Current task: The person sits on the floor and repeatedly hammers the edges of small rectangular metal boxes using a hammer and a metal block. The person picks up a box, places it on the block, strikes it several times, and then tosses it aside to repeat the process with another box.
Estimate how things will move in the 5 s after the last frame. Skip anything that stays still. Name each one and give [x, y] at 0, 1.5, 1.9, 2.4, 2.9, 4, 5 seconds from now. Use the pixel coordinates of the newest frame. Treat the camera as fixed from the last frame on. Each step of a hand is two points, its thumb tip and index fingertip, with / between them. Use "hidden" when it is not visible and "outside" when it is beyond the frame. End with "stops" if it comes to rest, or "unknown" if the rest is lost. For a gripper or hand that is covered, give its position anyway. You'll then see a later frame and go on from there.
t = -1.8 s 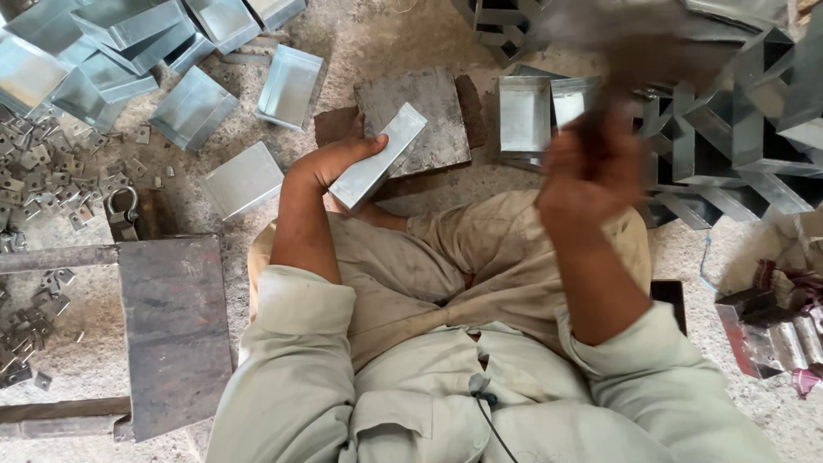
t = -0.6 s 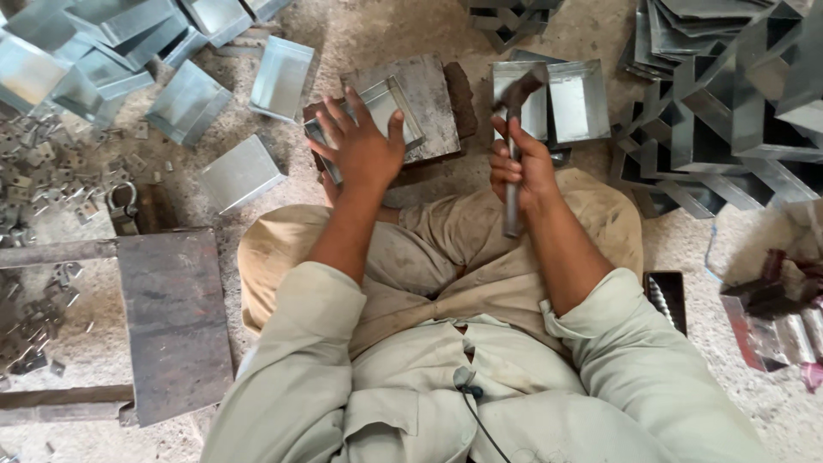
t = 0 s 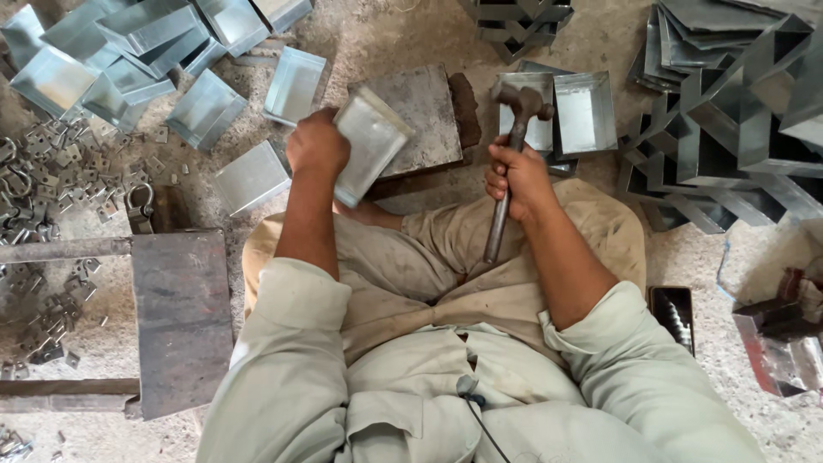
ball-peen hammer: [513, 148] [517, 90] [496, 39] [550, 18] [516, 72] [495, 180] [480, 183]
small rectangular metal box: [366, 144] [403, 94] [415, 94] [414, 107] [404, 112] [393, 120] hidden
left hand: [335, 134]/[336, 110] [375, 111]/[365, 92] [392, 97]/[380, 98] [391, 103]/[381, 98] [388, 112]/[375, 94] [368, 104]/[338, 80] [339, 105]/[333, 101]
right hand: [494, 149]/[497, 143] [501, 123]/[517, 91] [461, 85]/[476, 58] [520, 70]/[571, 3] [504, 101]/[523, 53] [474, 162]/[478, 145] [531, 87]/[535, 75]

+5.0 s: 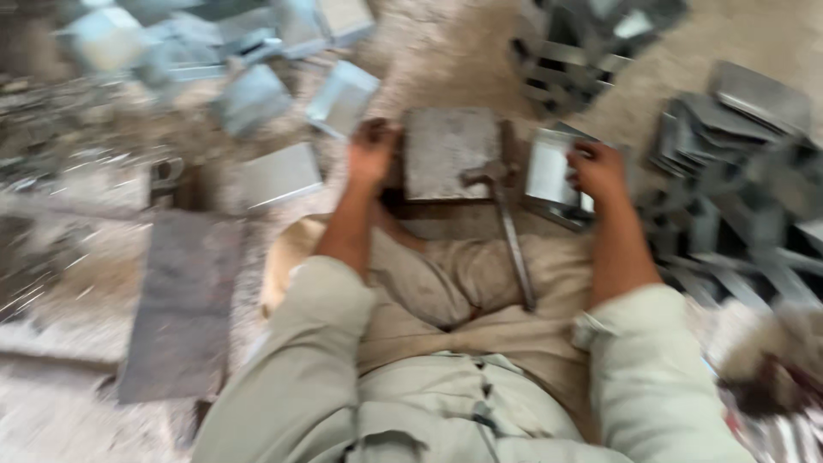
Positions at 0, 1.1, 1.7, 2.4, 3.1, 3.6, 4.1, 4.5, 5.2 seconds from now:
ball-peen hammer: [505, 225] [505, 225] [505, 225] [728, 194] [530, 178] outside [531, 85] [511, 126] [648, 137]
small rectangular metal box: [550, 165] [564, 152] [432, 147] [436, 152] [438, 150] [489, 146] [498, 143] [492, 143] [456, 154]
left hand: [394, 128]/[386, 123] [412, 132]/[409, 127] [408, 153]/[409, 138] [439, 147]/[448, 138] [441, 146]/[449, 133] [457, 143]/[449, 135] [464, 143]/[455, 127] [464, 141]/[455, 126] [458, 144]/[470, 133]
right hand: [569, 154]/[573, 145] [555, 180]/[564, 174] [496, 206]/[514, 192] [674, 213]/[725, 209] [527, 182]/[538, 154] [775, 156]/outside [525, 119]/[536, 80] [505, 145]/[505, 110] [624, 166]/[661, 146]

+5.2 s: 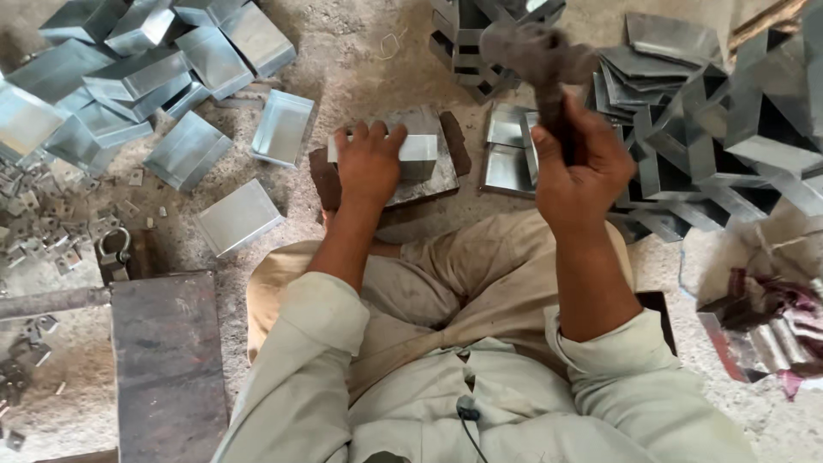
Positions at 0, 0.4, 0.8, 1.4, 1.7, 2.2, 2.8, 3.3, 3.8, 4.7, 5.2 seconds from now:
ball-peen hammer: [550, 100] [486, 154] [488, 153] [504, 152] [481, 155] [499, 142] [710, 130] [486, 154] [470, 144] [494, 137] [474, 147]
small rectangular metal box: [391, 154] [390, 151] [393, 152] [393, 161] [406, 162] [397, 175] [383, 128] [385, 124] [389, 117] [397, 121] [371, 186]
left hand: [390, 144]/[399, 132] [386, 143]/[394, 132] [382, 150]/[392, 134] [424, 173]/[379, 130] [435, 187]/[380, 130] [404, 201]/[373, 142] [414, 176]/[344, 105] [414, 171]/[348, 105] [410, 169]/[346, 103] [410, 174]/[347, 103] [365, 176]/[351, 175]
right hand: [533, 131]/[559, 106] [480, 158]/[486, 133] [484, 162]/[490, 137] [499, 148]/[504, 129] [471, 151]/[480, 134] [495, 151]/[505, 129] [677, 171]/[726, 153] [492, 170]/[496, 139] [468, 158]/[475, 128] [491, 158]/[499, 129] [473, 162]/[481, 137]

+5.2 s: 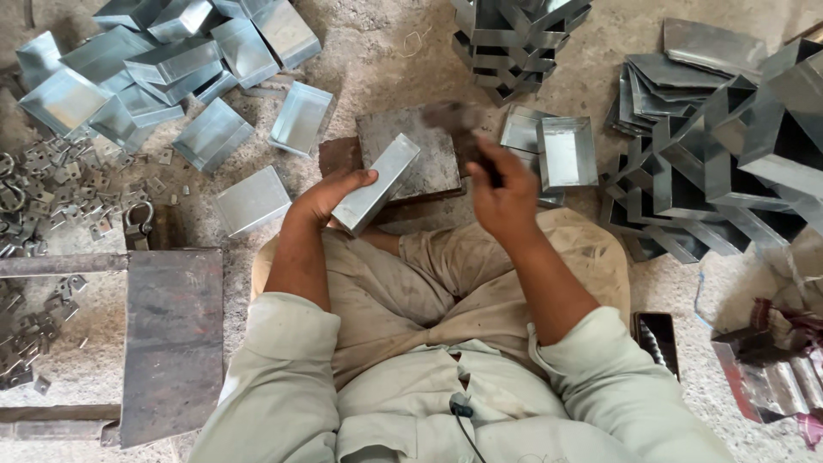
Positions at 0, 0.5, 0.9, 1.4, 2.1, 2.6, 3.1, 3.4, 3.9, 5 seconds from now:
ball-peen hammer: [473, 149] [460, 168] [479, 165] [503, 181] [512, 182] [632, 134] [469, 154] [474, 156] [489, 170] [468, 182]
small rectangular metal box: [377, 183] [377, 187] [385, 191] [382, 160] [397, 154] [394, 159] [394, 159] [396, 157] [396, 162] [396, 164]
left hand: [370, 173]/[361, 171] [372, 176]/[360, 168] [387, 195]/[357, 159] [406, 157]/[356, 127] [379, 145]/[390, 129] [389, 150]/[397, 140] [389, 151]/[397, 141] [389, 148]/[395, 139] [413, 191]/[385, 127] [395, 195]/[397, 126]
right hand: [473, 165]/[481, 140] [459, 176]/[461, 154] [474, 171]/[480, 148] [505, 163]/[507, 165] [506, 169]/[518, 158] [579, 158]/[604, 139] [478, 159]/[483, 131] [473, 167]/[479, 140] [487, 186]/[493, 159] [466, 184]/[457, 161]

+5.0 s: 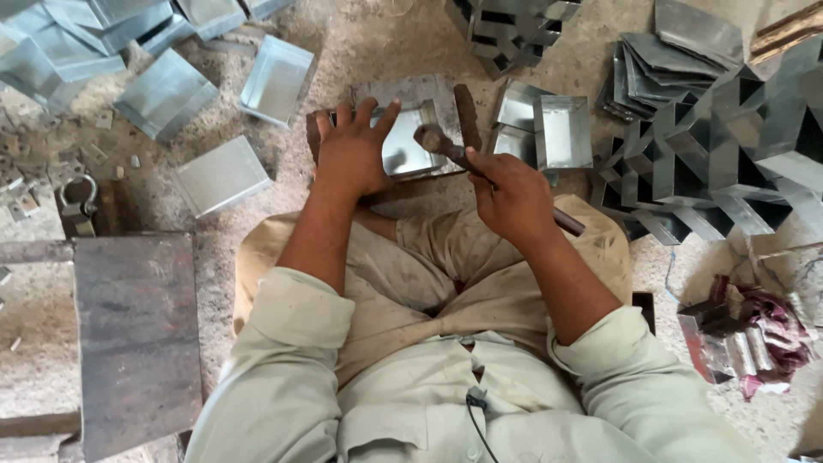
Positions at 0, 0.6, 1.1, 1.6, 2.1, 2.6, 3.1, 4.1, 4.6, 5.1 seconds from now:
ball-peen hammer: [478, 170] [488, 171] [494, 165] [509, 173] [803, 146] [534, 148] [492, 173] [484, 205] stops
small rectangular metal box: [392, 141] [395, 138] [397, 141] [396, 143] [374, 157] [371, 165] [385, 146] [401, 108] outside hidden
left hand: [389, 176]/[396, 99] [387, 177]/[394, 98] [385, 177]/[394, 98] [387, 189]/[381, 110] [370, 151]/[370, 166] [370, 161]/[356, 139] [388, 171]/[351, 102] [396, 169]/[367, 87] [238, 28]/outside [345, 118]/[318, 98]
right hand: [475, 171]/[469, 146] [490, 178]/[488, 157] [486, 172]/[490, 148] [497, 186]/[508, 155] [646, 179]/[701, 159] [499, 164]/[514, 135] [483, 189]/[488, 160] [486, 172]/[487, 158] [510, 153]/[514, 138] [554, 131]/[569, 118]

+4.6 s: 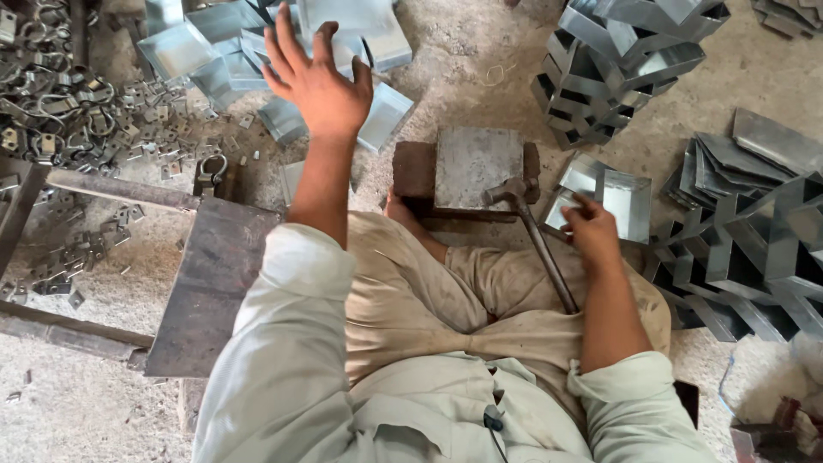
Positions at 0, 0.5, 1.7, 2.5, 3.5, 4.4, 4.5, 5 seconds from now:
ball-peen hammer: [535, 238] [535, 238] [535, 238] outside [545, 195] [537, 231] [538, 231] [547, 235]
small rectangular metal box: [345, 26] hidden [359, 39] stops
small rectangular metal box: [624, 206] [615, 212] [453, 155] [473, 178] [476, 175] [468, 175] [468, 176] [475, 183]
left hand: [362, 70]/[343, 35] [422, 153]/[403, 134] [438, 155]/[431, 142] [455, 174]/[464, 164] [458, 173]/[463, 160] [470, 185]/[453, 142] [472, 184]/[454, 142] [456, 206]/[458, 149]
right hand: [564, 208]/[570, 196] [611, 197]/[627, 188] [509, 215]/[557, 175] [772, 263]/[818, 247] [536, 218]/[554, 184] [524, 226]/[524, 222] [526, 227]/[525, 221] [533, 229]/[533, 225]

